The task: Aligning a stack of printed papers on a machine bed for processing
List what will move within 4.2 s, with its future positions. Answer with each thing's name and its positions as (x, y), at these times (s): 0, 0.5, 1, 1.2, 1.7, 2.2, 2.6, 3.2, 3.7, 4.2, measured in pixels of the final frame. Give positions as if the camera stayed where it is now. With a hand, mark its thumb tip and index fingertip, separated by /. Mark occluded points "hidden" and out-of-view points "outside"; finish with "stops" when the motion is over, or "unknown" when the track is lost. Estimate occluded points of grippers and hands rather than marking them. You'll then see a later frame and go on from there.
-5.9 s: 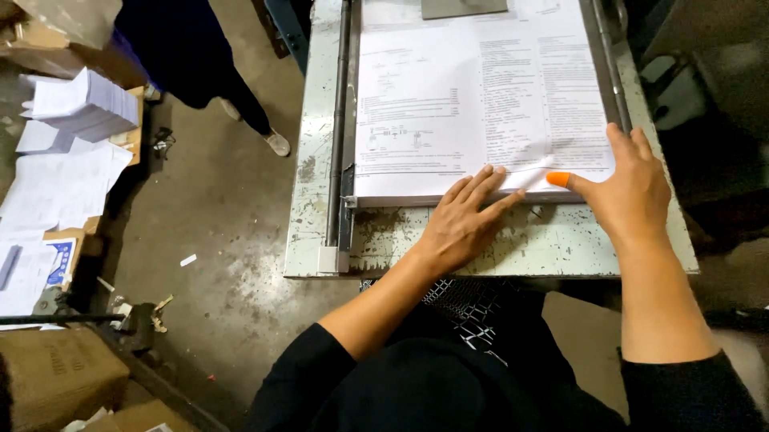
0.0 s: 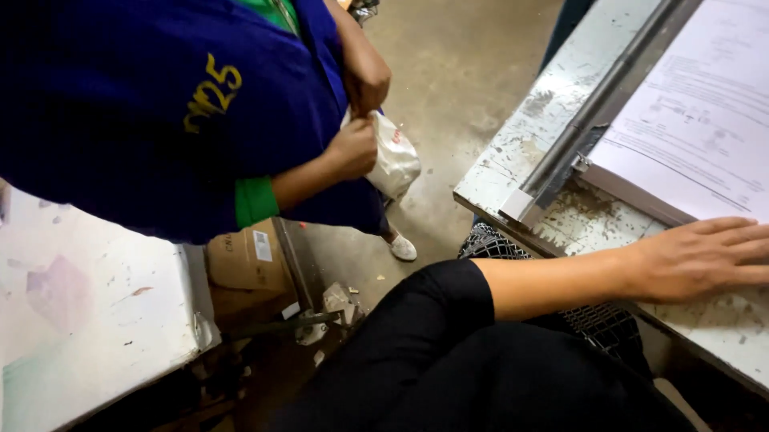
stack of printed paper sheets: (715, 108) (749, 118) outside outside outside outside outside outside outside outside
left hand: (729, 275)/outside (721, 259)/outside (728, 266)/outside (731, 273)/outside (738, 281)/outside (744, 278)/outside (748, 283)/outside (741, 280)/outside (743, 280)/outside (737, 278)/outside

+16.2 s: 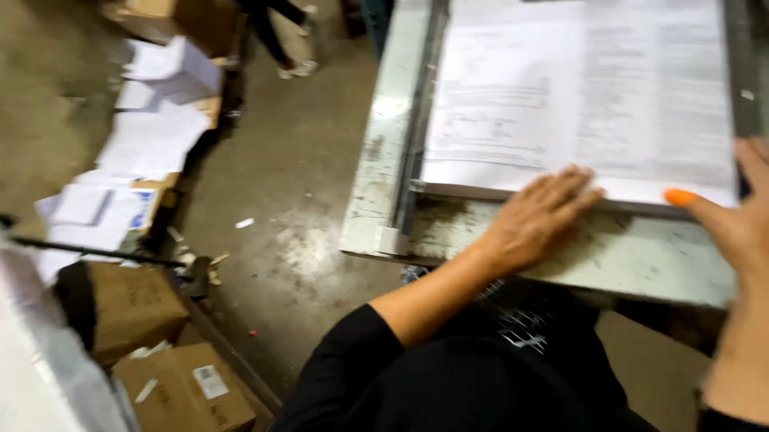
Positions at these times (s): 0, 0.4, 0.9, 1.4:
left hand: (567, 219)/(600, 189) (579, 231)/(604, 196) stops
right hand: (672, 196)/(725, 143) (663, 195)/(745, 148) stops

